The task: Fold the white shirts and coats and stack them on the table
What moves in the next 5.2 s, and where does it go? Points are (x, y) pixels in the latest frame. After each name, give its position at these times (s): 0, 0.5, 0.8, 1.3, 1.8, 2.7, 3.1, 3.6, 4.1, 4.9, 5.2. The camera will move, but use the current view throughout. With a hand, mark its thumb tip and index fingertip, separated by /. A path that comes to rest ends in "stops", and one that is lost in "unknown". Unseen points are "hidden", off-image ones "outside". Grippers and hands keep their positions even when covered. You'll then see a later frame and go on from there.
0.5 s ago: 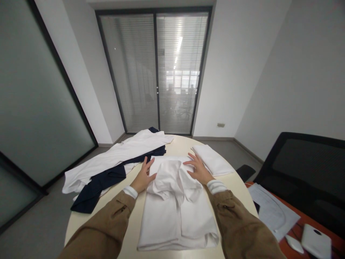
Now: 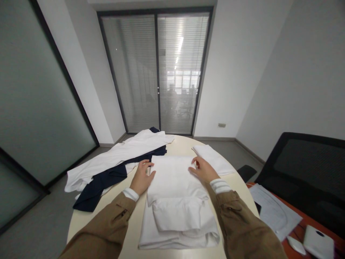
white shirt: (176, 197) (176, 198) (176, 204) (175, 205) (174, 210) (172, 209) (173, 209) (170, 205) (171, 205) (168, 195) (169, 195)
left hand: (154, 172)/(154, 166) (157, 174)/(158, 166) (158, 185)/(165, 176) (155, 169)/(155, 166) (152, 168)/(151, 169) (150, 166)/(144, 169) (153, 166)/(152, 164) (150, 160)/(146, 160) (152, 162)/(149, 164) (152, 158)/(151, 154) (148, 160)/(148, 159)

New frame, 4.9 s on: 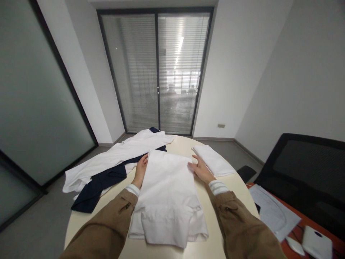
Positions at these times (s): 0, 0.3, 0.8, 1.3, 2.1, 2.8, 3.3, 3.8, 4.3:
white shirt: (169, 196) (169, 196) (169, 197) (170, 201) (170, 204) (171, 207) stops
left hand: (153, 158)/(151, 154) (148, 160)/(148, 159) (152, 177)/(152, 175) (153, 189)/(153, 185) (150, 170)/(148, 170) (150, 166)/(149, 156) (153, 168)/(152, 162) (150, 163)/(149, 163) (149, 161)/(152, 158)
right hand: (190, 165)/(191, 156) (188, 168)/(188, 160) (187, 172)/(185, 168) (190, 184)/(185, 176) (191, 166)/(189, 159) unknown

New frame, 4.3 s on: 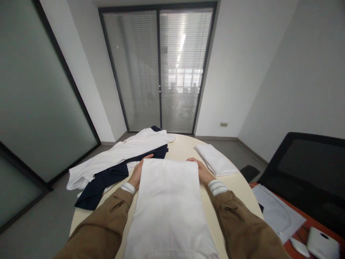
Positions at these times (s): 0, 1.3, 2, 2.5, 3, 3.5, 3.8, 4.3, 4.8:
white shirt: (170, 206) (169, 179) (170, 179) (170, 179) (170, 176) (169, 175) (170, 176) (170, 176) (172, 172)
left hand: (150, 159)/(153, 157) (153, 161)/(148, 150) (164, 203)/(170, 180) (157, 203)/(166, 180) (158, 193)/(162, 181) (156, 177)/(155, 180) (154, 172)/(153, 170) (158, 188)/(159, 180) (161, 181)/(160, 167)
right hand: (188, 168)/(187, 164) (186, 172)/(188, 154) (189, 187)/(185, 179) (196, 194)/(188, 189) (193, 182)/(192, 184) (189, 173)/(187, 175) (189, 180)/(187, 183) (191, 188)/(192, 180) (190, 175)/(193, 168)

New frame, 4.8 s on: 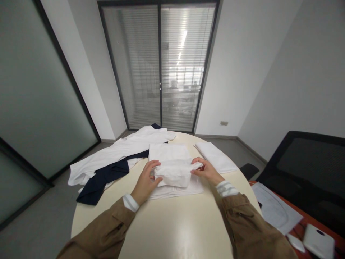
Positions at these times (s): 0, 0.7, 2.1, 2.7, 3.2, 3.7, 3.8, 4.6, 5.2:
white shirt: (172, 169) (173, 169) (173, 172) (171, 173) (178, 184) (177, 189) (176, 189) (174, 194) (176, 194)
left hand: (162, 178)/(160, 165) (158, 182)/(161, 176) (161, 199)/(161, 201) (169, 183)/(171, 172) (178, 215)/(185, 192) (179, 223)/(190, 196) (179, 223)/(189, 196) (167, 167)/(161, 158) (153, 155)/(153, 152)
right hand: (191, 172)/(193, 165) (197, 180)/(197, 180) (185, 174)/(181, 168) (177, 210)/(171, 178) (186, 173)/(182, 171) (174, 165)/(175, 156) (174, 165)/(177, 153) (180, 164)/(184, 157) (194, 156)/(193, 153)

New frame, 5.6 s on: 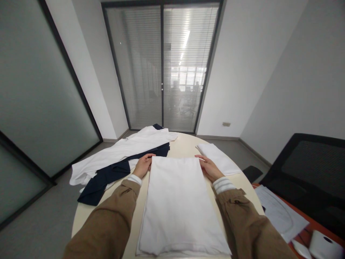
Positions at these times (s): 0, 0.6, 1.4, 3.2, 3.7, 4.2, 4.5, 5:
white shirt: (178, 202) (176, 201) (178, 188) (177, 180) (179, 179) (177, 179) (177, 179) (178, 181)
left hand: (155, 158)/(155, 155) (152, 158)/(152, 158) (157, 156)/(157, 153) (160, 164)/(160, 160) (158, 162)/(159, 160) unknown
right hand: (196, 161)/(195, 157) (197, 157)/(194, 157) (190, 164)/(189, 157) (194, 168)/(192, 163) (194, 165)/(191, 161) (192, 167)/(189, 166) (192, 168)/(189, 167) (191, 160)/(185, 157)

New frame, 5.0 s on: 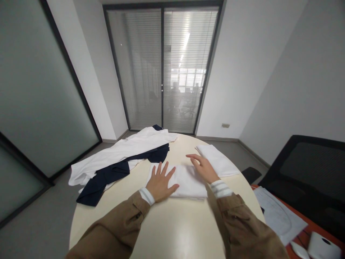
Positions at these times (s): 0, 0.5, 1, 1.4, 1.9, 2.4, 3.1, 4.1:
white shirt: (178, 181) (173, 181) (173, 180) (174, 180) (176, 183) (178, 178) (178, 167) (214, 144)
left hand: (178, 186)/(175, 168) (169, 175)/(166, 164) (170, 176)/(168, 164) (170, 175)/(167, 164) (159, 168)/(154, 161) (161, 163)/(157, 160) (160, 163)/(158, 158) (161, 167)/(159, 162)
right hand: (191, 160)/(185, 157) (174, 175)/(177, 165) (175, 173)/(177, 165) (181, 170)/(183, 165) (188, 166)/(191, 171) (194, 159)/(196, 164) (191, 166)/(191, 160) (222, 153)/(228, 149)

